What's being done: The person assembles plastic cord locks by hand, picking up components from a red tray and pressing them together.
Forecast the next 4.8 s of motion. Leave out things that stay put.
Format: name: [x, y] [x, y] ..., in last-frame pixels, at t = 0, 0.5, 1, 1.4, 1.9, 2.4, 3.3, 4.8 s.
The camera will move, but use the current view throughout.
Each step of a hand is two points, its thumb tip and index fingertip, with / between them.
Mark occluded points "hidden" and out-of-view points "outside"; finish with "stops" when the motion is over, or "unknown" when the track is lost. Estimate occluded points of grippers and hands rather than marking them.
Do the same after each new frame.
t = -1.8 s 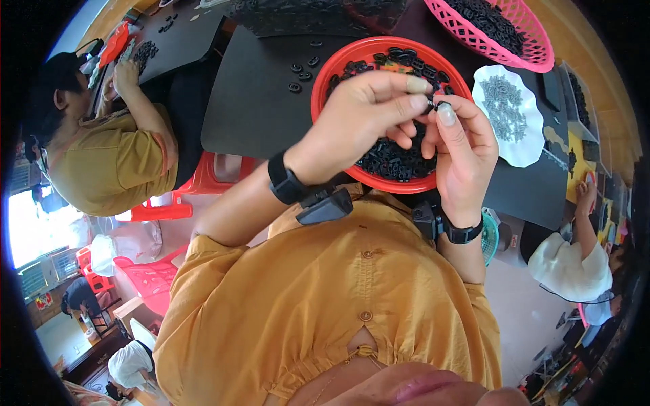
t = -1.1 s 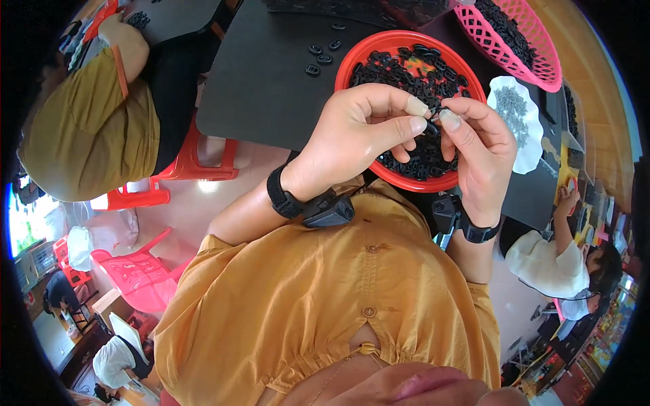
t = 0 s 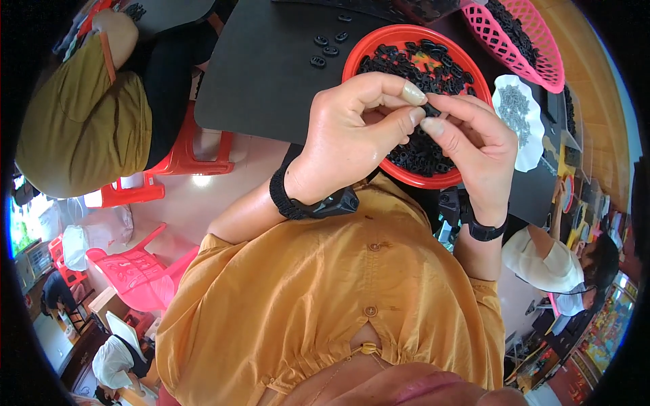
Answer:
black cord lock plunger: hidden hidden hidden hidden [457, 88] [437, 83] [439, 88] [454, 109]
left hand: [415, 115]/[415, 94] [416, 112]/[405, 104] [426, 118]/[421, 90] [420, 118]/[418, 96] [436, 99]/[433, 86] [435, 83]/[437, 77] [434, 89]/[438, 80] [442, 107]/[453, 94]
right hand: [433, 124]/[434, 99] [430, 130]/[436, 108] [527, 56]/[537, 41] [489, 79]/[485, 67] [466, 92]/[464, 86] [485, 104]/[481, 100] [476, 116]/[476, 111] [464, 120]/[462, 107]

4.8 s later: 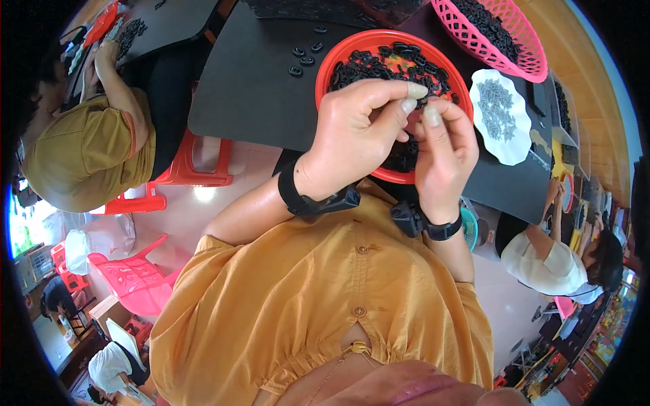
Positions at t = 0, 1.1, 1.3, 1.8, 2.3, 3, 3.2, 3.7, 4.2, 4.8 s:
black cord lock plunger: [422, 104] [456, 118] [442, 119] [432, 104] [428, 102] [416, 96] [411, 93] [419, 102] [416, 96] [420, 96]
black oval cord lock housing: hidden [401, 116] [406, 115] [411, 119] [416, 123] [411, 121] [404, 123] [401, 113] [407, 116] [399, 108]
left hand: [409, 102]/[420, 89] [399, 124]/[406, 110] [400, 122]/[406, 106] [418, 134]/[424, 126] [405, 126]/[405, 93] [399, 124]/[406, 105] [402, 128]/[408, 114] [388, 105]/[399, 101] [403, 118]/[411, 105] [387, 108]/[393, 89]
right hand: [434, 113]/[432, 101] [460, 122]/[456, 111] [453, 121]/[448, 110] [434, 111]/[441, 99] [437, 108]/[437, 92] [421, 103]/[423, 87] [418, 100]/[420, 86] [421, 110]/[423, 95] [419, 102]/[426, 89] [429, 102]/[426, 85]

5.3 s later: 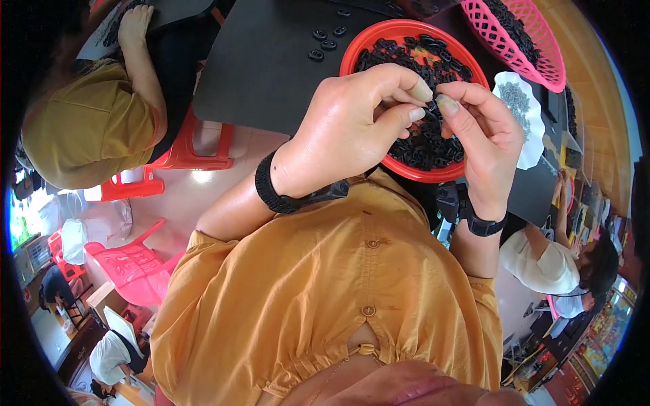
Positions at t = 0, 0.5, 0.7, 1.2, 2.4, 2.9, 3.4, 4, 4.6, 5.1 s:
black cord lock plunger: [437, 97] [433, 99] [433, 99] [430, 99] [427, 116] hidden hidden hidden hidden hidden
black cord lock plunger: hidden hidden hidden hidden hidden hidden hidden hidden [446, 81] [415, 66]
left hand: [417, 111]/[420, 92] [414, 115]/[416, 100] [413, 114]/[416, 100] [410, 114]/[412, 103] [407, 107]/[393, 105] [415, 100]/[411, 90] [410, 105]/[405, 95] [405, 100]/[402, 92] [421, 95]/[418, 85] [407, 66]/[409, 54]
right hand: [447, 105]/[444, 87] [445, 110]/[440, 92] [446, 111]/[442, 92] [442, 112]/[438, 94] [419, 126]/[427, 103] [529, 51]/[541, 36] [464, 73]/[460, 64] [463, 95]/[458, 79] [454, 84]/[456, 85] [433, 83]/[428, 78]

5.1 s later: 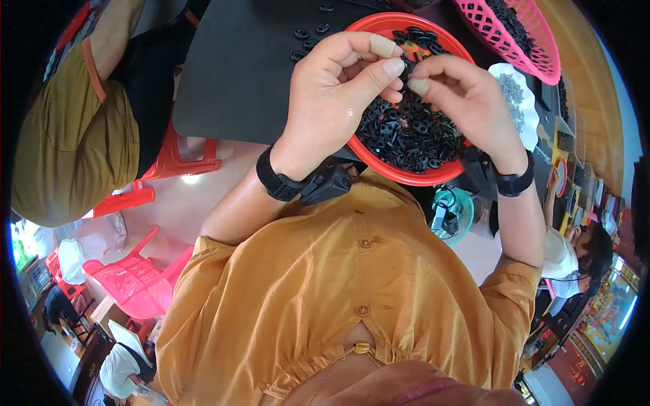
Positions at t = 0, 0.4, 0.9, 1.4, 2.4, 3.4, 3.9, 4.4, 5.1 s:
black cord lock plunger: [406, 67] [401, 65] [402, 65] [403, 65] [405, 65] [403, 86] [423, 109] stops
small metal spring: hidden hidden hidden hidden hidden [427, 79] [420, 102] hidden hidden
right hand: [426, 83]/[420, 77] [416, 91]/[407, 87] [420, 93]/[412, 90] [418, 85]/[420, 83] [420, 85]/[417, 79] [443, 91]/[434, 79] [442, 99]/[424, 90] stops

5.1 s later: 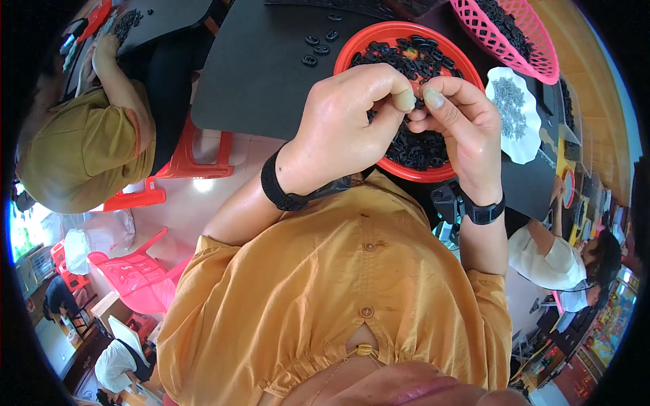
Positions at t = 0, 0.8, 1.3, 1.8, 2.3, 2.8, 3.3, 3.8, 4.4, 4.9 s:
black cord lock plunger: [419, 103] [411, 77] [467, 103] [480, 113] [448, 108] [446, 99] [429, 95] [420, 98] [418, 102] [425, 110]
black oval cord lock housing: hidden hidden hidden [419, 92] [427, 96] [420, 101] [412, 104] [414, 104] [412, 107] [421, 107]
small metal spring: hidden hidden hidden [474, 114] [438, 108] [438, 97] [421, 94] hidden hidden hidden
left hand: [401, 100]/[400, 98] [386, 77]/[388, 78] [399, 109]/[406, 99] [421, 101]/[423, 92] [416, 83]/[428, 85] [407, 99]/[413, 85] [401, 107]/[404, 86] [408, 112]/[405, 96] [404, 111]/[403, 101] [411, 105]/[398, 100]
right hand: [436, 93]/[423, 87] [426, 78]/[412, 69] [478, 103]/[466, 88] [489, 121]/[479, 98] [452, 112]/[444, 92] [453, 103]/[445, 84] [438, 102]/[432, 83] [432, 105]/[424, 89] [427, 108]/[420, 92] [415, 122]/[423, 94]

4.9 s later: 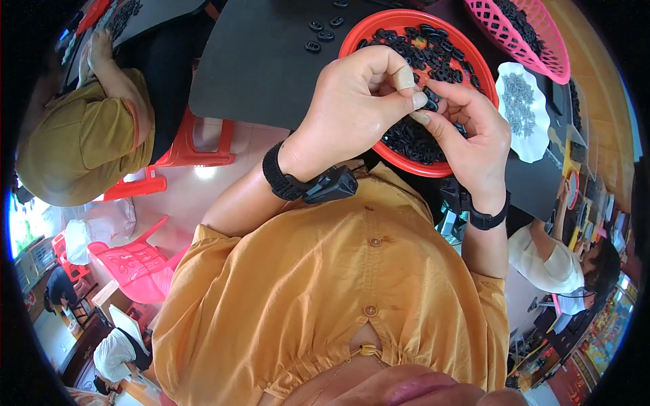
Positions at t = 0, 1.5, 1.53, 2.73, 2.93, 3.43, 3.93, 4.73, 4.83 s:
left hand: [418, 96]/[404, 90] [419, 99]/[391, 102] [420, 100]/[393, 102] [402, 90]/[400, 80] [403, 88]/[400, 79] [383, 68]/[379, 55] [389, 67]/[383, 58] [434, 131]/[427, 116] [424, 137]/[417, 122]
right hand: [421, 114]/[431, 85] [426, 119]/[435, 100] [427, 118]/[436, 100] [469, 73]/[467, 68] [465, 71]/[461, 60] [457, 61]/[454, 48] [451, 59]/[455, 61] [431, 134]/[442, 128] [425, 142]/[438, 140]

